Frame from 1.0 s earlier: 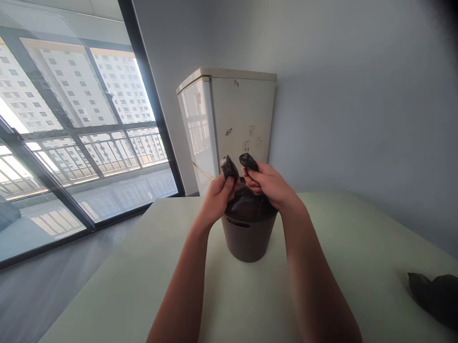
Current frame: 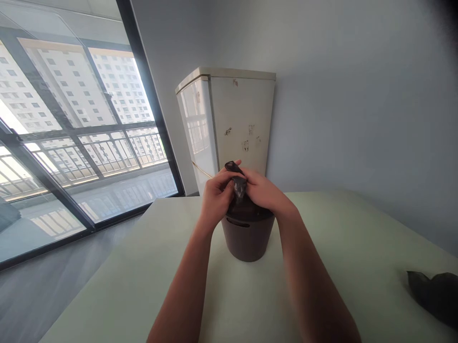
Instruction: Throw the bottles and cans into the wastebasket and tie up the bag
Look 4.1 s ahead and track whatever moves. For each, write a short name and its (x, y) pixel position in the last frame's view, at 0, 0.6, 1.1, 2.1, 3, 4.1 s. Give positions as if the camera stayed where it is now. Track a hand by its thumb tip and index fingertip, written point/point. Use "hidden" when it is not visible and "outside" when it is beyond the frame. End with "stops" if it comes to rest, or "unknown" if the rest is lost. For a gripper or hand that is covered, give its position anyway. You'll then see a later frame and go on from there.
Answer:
left hand: (240, 181)/(247, 182) (234, 179)/(236, 169) (241, 181)/(247, 173) (232, 174)/(233, 187) (225, 176)/(232, 173) (228, 184)/(232, 177)
right hand: (237, 180)/(232, 184) (236, 171)/(238, 171) (238, 164)/(242, 172) (244, 186)/(233, 178) (242, 177)/(240, 177) (253, 179)/(255, 181)

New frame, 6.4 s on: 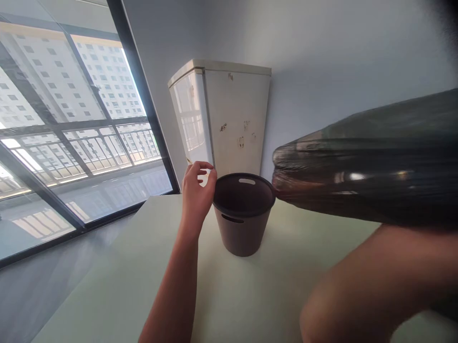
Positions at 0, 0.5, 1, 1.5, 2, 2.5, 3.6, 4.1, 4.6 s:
filled black trash bag: hidden (384, 196) (350, 239) (366, 256) (405, 268) stops
empty black trash bag: (448, 310) (448, 310) (448, 310) (448, 310) (444, 319) (322, 223) (260, 186) (261, 187) (261, 178)
left hand: (214, 172)/(214, 171) (208, 170)/(209, 168) (211, 169)/(212, 169) (212, 170)/(212, 171) (216, 175)/(216, 177) (242, 192)/(244, 189) (173, 164)/(175, 161) (234, 193)/(233, 177) (194, 171)/(196, 164)

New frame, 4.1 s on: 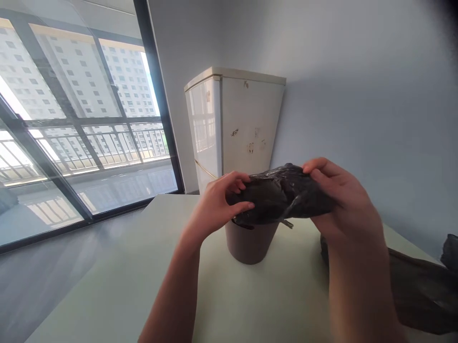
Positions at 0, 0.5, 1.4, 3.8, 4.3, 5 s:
empty black trash bag: (281, 195) (279, 186) (264, 194) hidden (263, 225) (253, 200)
left hand: (250, 199)/(250, 183) (212, 174)/(215, 167) (204, 173)/(212, 167) (330, 311)/(362, 330) (249, 194)/(251, 188) (201, 191)/(210, 186)
right hand: (310, 168)/(306, 171) (321, 172)/(323, 162) (340, 243)/(333, 218) unknown

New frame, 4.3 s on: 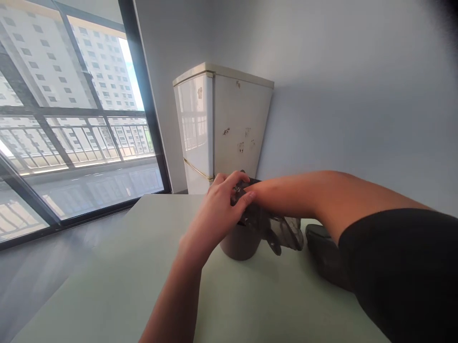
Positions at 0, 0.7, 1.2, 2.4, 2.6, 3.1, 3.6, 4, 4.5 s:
empty black trash bag: (266, 221) (249, 198) (250, 199) (248, 202) (245, 203) (243, 204) (249, 202) (249, 203) (251, 198)
left hand: (250, 192)/(250, 186) (196, 191)/(205, 185) (205, 214)/(208, 216) (211, 216)/(208, 225) (213, 199)/(209, 204) (214, 209)/(222, 214) (225, 221)/(228, 226) (227, 230)/(231, 231) (229, 212)/(223, 225)

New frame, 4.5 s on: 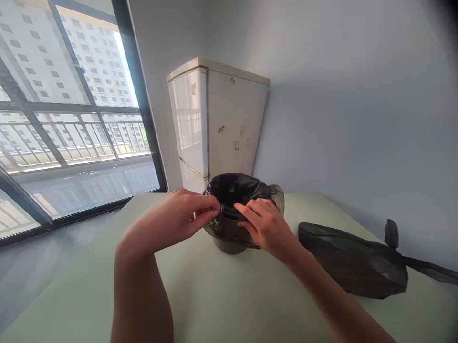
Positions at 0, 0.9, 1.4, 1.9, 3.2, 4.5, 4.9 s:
filled black trash bag: (354, 261) (354, 261) (354, 261) hidden (228, 226) (231, 220) (234, 225)
empty black trash bag: (240, 196) (314, 183) (353, 192) stops
brown plastic wastebasket: (233, 229) (304, 201) (333, 205) stops
left hand: (215, 212)/(209, 224) (218, 219)/(220, 228) (216, 220)/(219, 227) (233, 239)/(239, 249) (223, 242)/(227, 239) (197, 220)/(197, 218) (196, 221)/(196, 217)
right hand: (242, 218)/(235, 207) (310, 188)/(308, 179) (357, 190)/(375, 173) unknown

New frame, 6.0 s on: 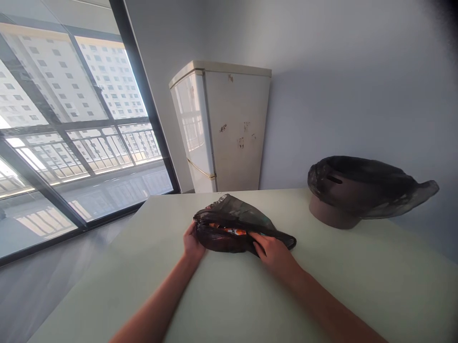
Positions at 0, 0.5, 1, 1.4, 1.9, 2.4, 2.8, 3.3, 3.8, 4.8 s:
filled black trash bag: (235, 223) (238, 224) (236, 224) (234, 224) (234, 224) (237, 232) (247, 239) (245, 228) (254, 241) (254, 241)
clear water bottle with teal cap: hidden hidden (252, 227) (254, 229) (253, 229) (271, 227) (240, 212) (231, 231) (241, 234) (193, 219)
orange soda can: (233, 231) (233, 231) (233, 231) (233, 231) (233, 231) (233, 231) (233, 231) (233, 231) (233, 231) (256, 254)
left hand: (199, 220)/(202, 216) (200, 221)/(202, 218) (199, 221)/(200, 221) (199, 221)/(199, 222) (199, 221)/(200, 222) (200, 220)/(208, 218) (200, 228)/(220, 224) (202, 218)/(200, 206) (206, 225)/(226, 230) (178, 235)/(198, 216)
right hand: (256, 242)/(250, 239) (258, 237)/(258, 244) (262, 239)/(262, 216) (266, 236)/(264, 226) (263, 232)/(264, 226) (306, 216)/(305, 232) (272, 225)/(267, 223) (265, 230)/(262, 225) (274, 222)/(270, 218) (259, 268)/(251, 246)

